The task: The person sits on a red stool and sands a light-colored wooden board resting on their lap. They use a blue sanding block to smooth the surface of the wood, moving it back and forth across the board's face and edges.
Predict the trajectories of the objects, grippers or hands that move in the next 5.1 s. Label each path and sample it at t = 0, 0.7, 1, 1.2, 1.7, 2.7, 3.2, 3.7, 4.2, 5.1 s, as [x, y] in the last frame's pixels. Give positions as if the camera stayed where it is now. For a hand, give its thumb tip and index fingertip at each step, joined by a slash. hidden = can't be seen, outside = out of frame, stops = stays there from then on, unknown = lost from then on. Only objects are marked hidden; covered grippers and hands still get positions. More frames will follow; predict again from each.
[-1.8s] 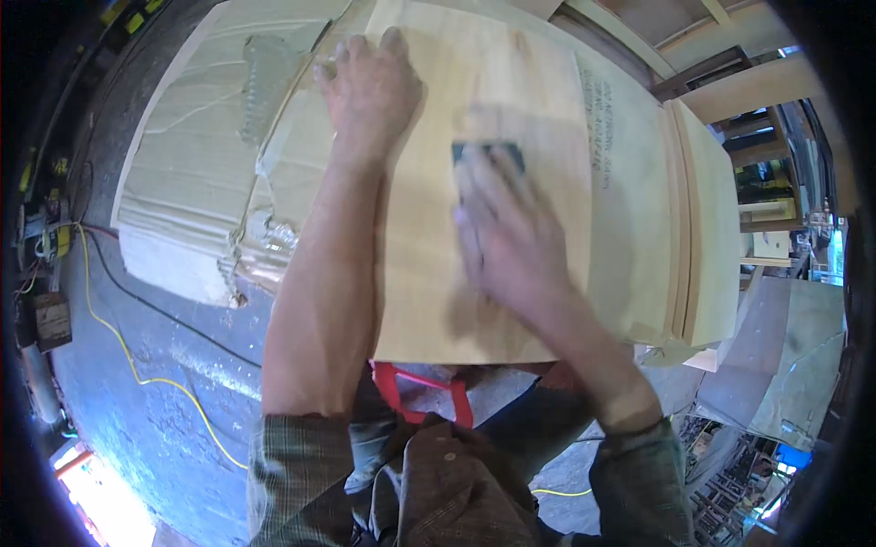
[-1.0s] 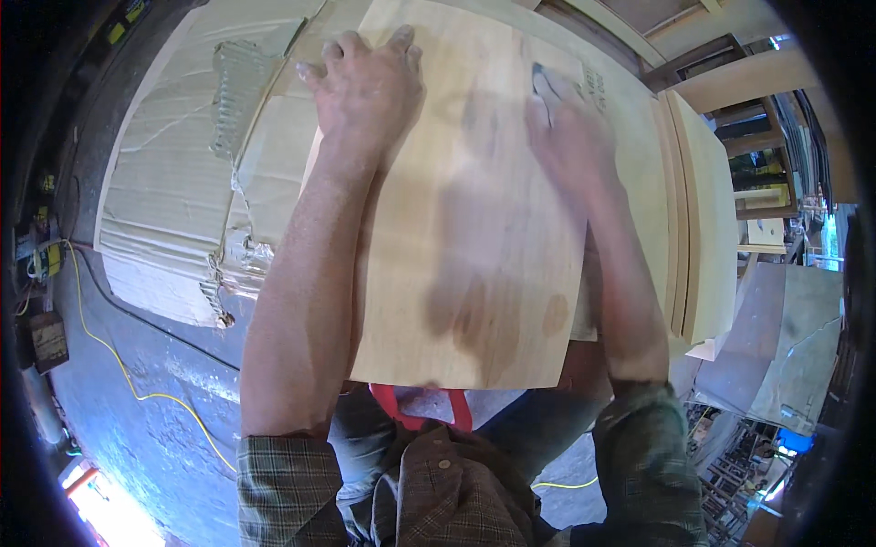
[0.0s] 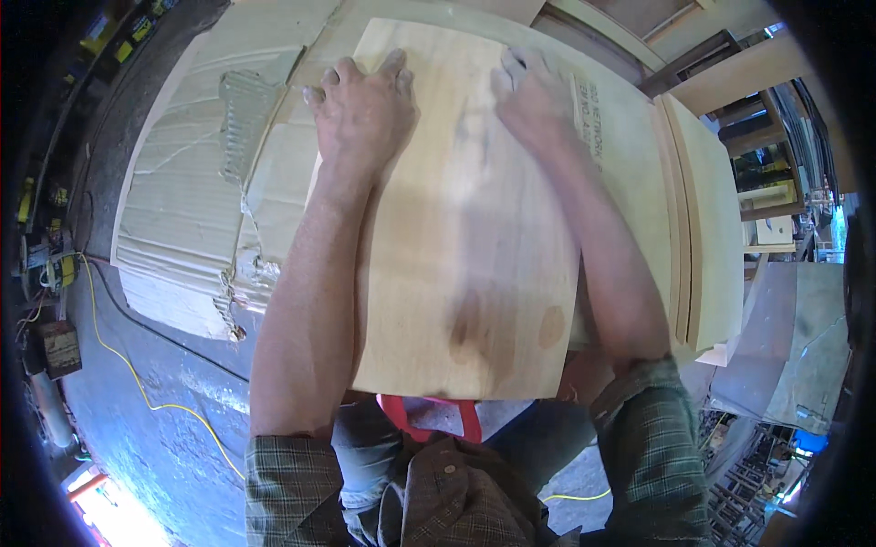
blue sanding block: [524, 66] [518, 61] [523, 57] [523, 102] [535, 74] [530, 123] [521, 136] [518, 171] [529, 135] [541, 84]
left hand: [402, 77]/[392, 56] [407, 75]/[395, 50] [404, 78]/[392, 56] [399, 77]/[387, 57] [400, 77]/[386, 57] [397, 70]/[385, 48] [390, 70]/[376, 49] [381, 69]/[364, 53] [390, 69]/[379, 49] [397, 73]/[382, 56]
right hand: [501, 78]/[507, 57] [492, 67]/[504, 52] [494, 62]/[506, 46] [493, 102]/[500, 77] [512, 81]/[517, 65] [498, 123]/[504, 107] [489, 141]/[495, 113] [510, 191]/[506, 147] [505, 147]/[501, 112] [524, 78]/[533, 67]

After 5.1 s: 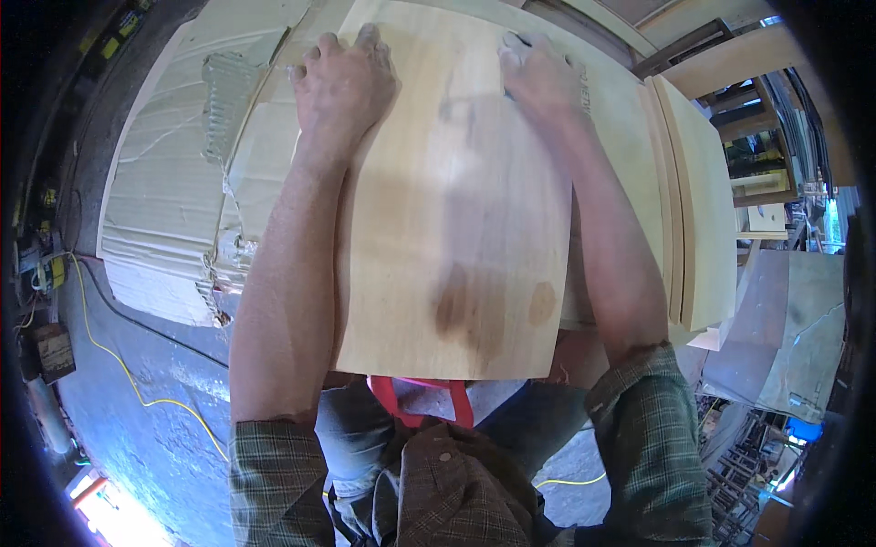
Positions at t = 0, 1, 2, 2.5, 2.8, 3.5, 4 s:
blue sanding block: [527, 60] [515, 47] [495, 100] [485, 255] [466, 80] [489, 122] [484, 95]
right hand: [509, 54]/[519, 44] [490, 51]/[499, 35] [469, 93]/[474, 67] [453, 295]/[463, 228] [419, 114]/[439, 70] [424, 145]/[457, 103] [426, 111]/[462, 90]

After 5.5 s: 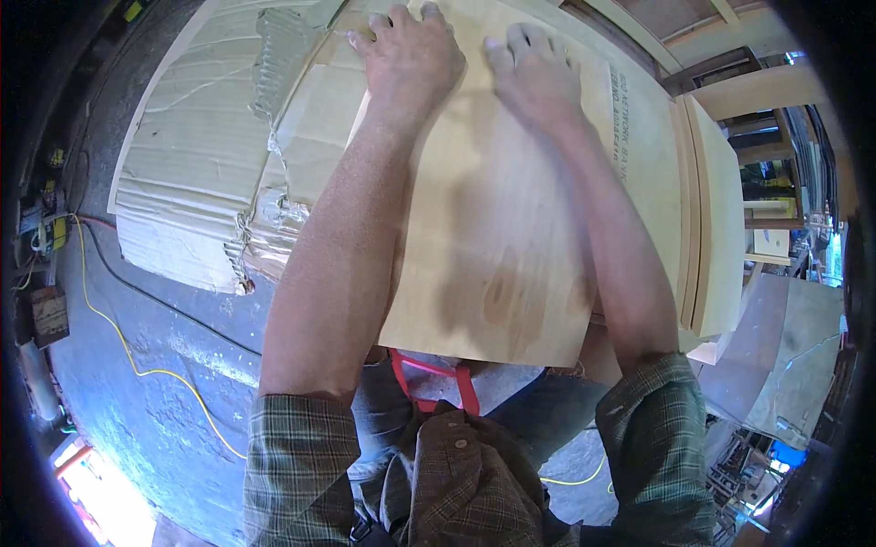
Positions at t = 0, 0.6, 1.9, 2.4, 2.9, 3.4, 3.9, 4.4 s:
blue sanding block: [531, 55] [511, 90] [505, 56] [526, 49] [486, 236] [495, 219] [554, 131] [568, 230]
light-colored wooden board: [493, 167] [493, 167] [487, 161] [498, 166] [495, 164] [500, 174] [479, 193] [495, 219]
left hand: [438, 33]/[422, 14] [453, 15]/[426, 14] outside/[402, 10] outside/[419, 24] outside/[408, 23] outside/[405, 25] [412, 178]/[396, 112] [448, 300]/[445, 209]
right hand: [490, 52]/[512, 37] [461, 112]/[489, 68] [466, 84]/[482, 36] [499, 62]/[512, 32] [464, 286]/[451, 210] [458, 252]/[459, 179] [532, 138]/[548, 93] [510, 255]/[542, 184]

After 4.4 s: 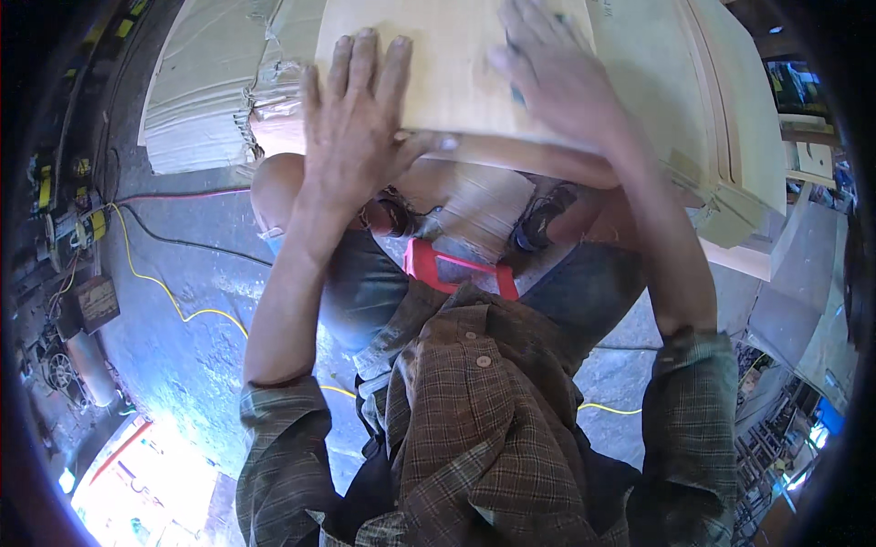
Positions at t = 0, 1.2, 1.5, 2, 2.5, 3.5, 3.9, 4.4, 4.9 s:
blue sanding block: [541, 52] [513, 81] [508, 56] [489, 77] [491, 91] [509, 62] [519, 41] [510, 36] [508, 99]
left hand: [435, 136]/[401, 41] [398, 112]/[405, 36] [399, 112]/[406, 37] [388, 120]/[402, 40] [395, 120]/[404, 39] [389, 118]/[406, 33] [394, 118]/[412, 33] [392, 119]/[408, 34] [395, 109]/[407, 34]
right hand: [486, 83]/[501, 18] [456, 121]/[476, 38] [454, 87]/[471, 19] [435, 105]/[454, 25] [438, 157]/[457, 50] [446, 93]/[473, 31] [457, 74]/[481, 31] [446, 85]/[468, 38] [436, 135]/[472, 86]

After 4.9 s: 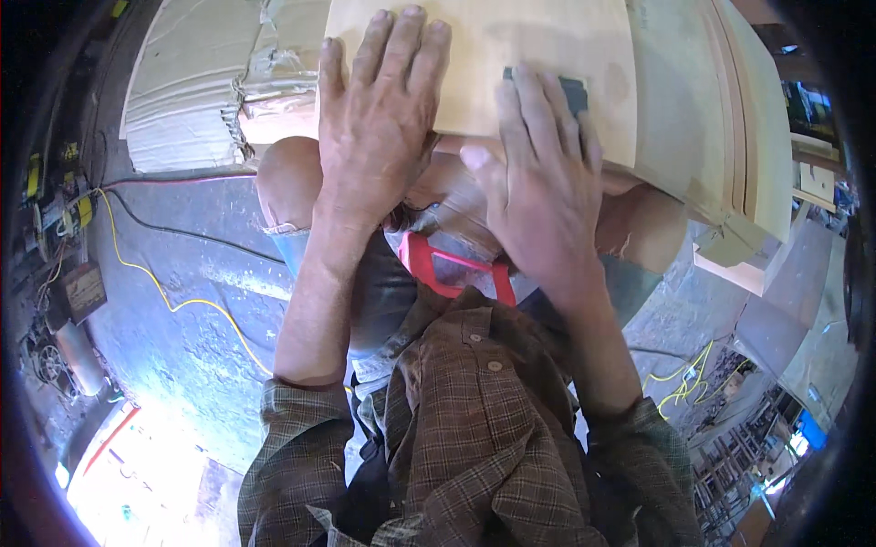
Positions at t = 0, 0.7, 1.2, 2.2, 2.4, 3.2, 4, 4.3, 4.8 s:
blue sanding block: [546, 109] [542, 75] [545, 75] [533, 10] [543, 116] [519, 30] [514, 44] [496, 103] [500, 95]
light-colored wooden board: [479, 44] [476, 35] [478, 35] [484, 31] [477, 33] [479, 33] [481, 23] [469, 26] [470, 23]
left hand: [413, 102]/[438, 20] [417, 97]/[439, 24] [416, 101]/[440, 29] [412, 105]/[435, 22] [410, 111]/[433, 25] [416, 115]/[434, 22] [405, 117]/[376, 13] [361, 117]/[331, 34] [366, 117]/[337, 31]
right hand: [461, 140]/[507, 89] [491, 94]/[506, 44] [489, 87]/[509, 46] [482, 44]/outside [494, 148]/[504, 86] [441, 87]/[476, 11] [452, 95]/[475, 31] [429, 155]/[458, 76] [423, 155]/[458, 67]

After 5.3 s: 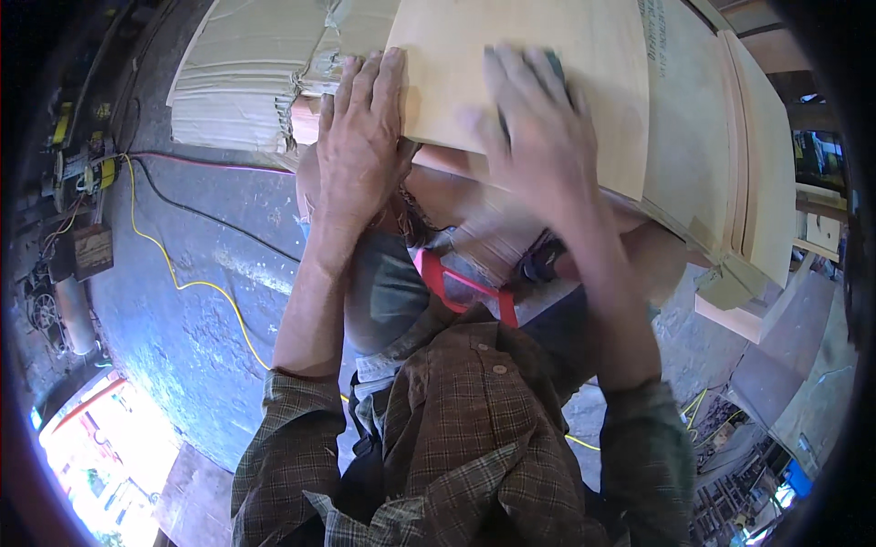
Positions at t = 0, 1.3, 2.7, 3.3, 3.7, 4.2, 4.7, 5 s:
blue sanding block: [527, 88] [525, 176] [619, 153] [628, 145] [625, 152] [622, 159] [624, 172] [623, 164]
light-colored wooden board: [515, 57] [521, 72] [498, 80] [492, 86] [481, 78] [488, 83] [496, 80] [502, 77]
left hand: [408, 130]/[397, 50] [420, 114]/[449, 55] outside outside outside outside outside outside
right hand: [462, 128]/[496, 62] [487, 222]/[500, 161] [586, 150]/[594, 118] [595, 170]/[602, 132] [583, 178]/[600, 135] [567, 189]/[601, 142] [588, 180]/[607, 140] [591, 181]/[604, 142]

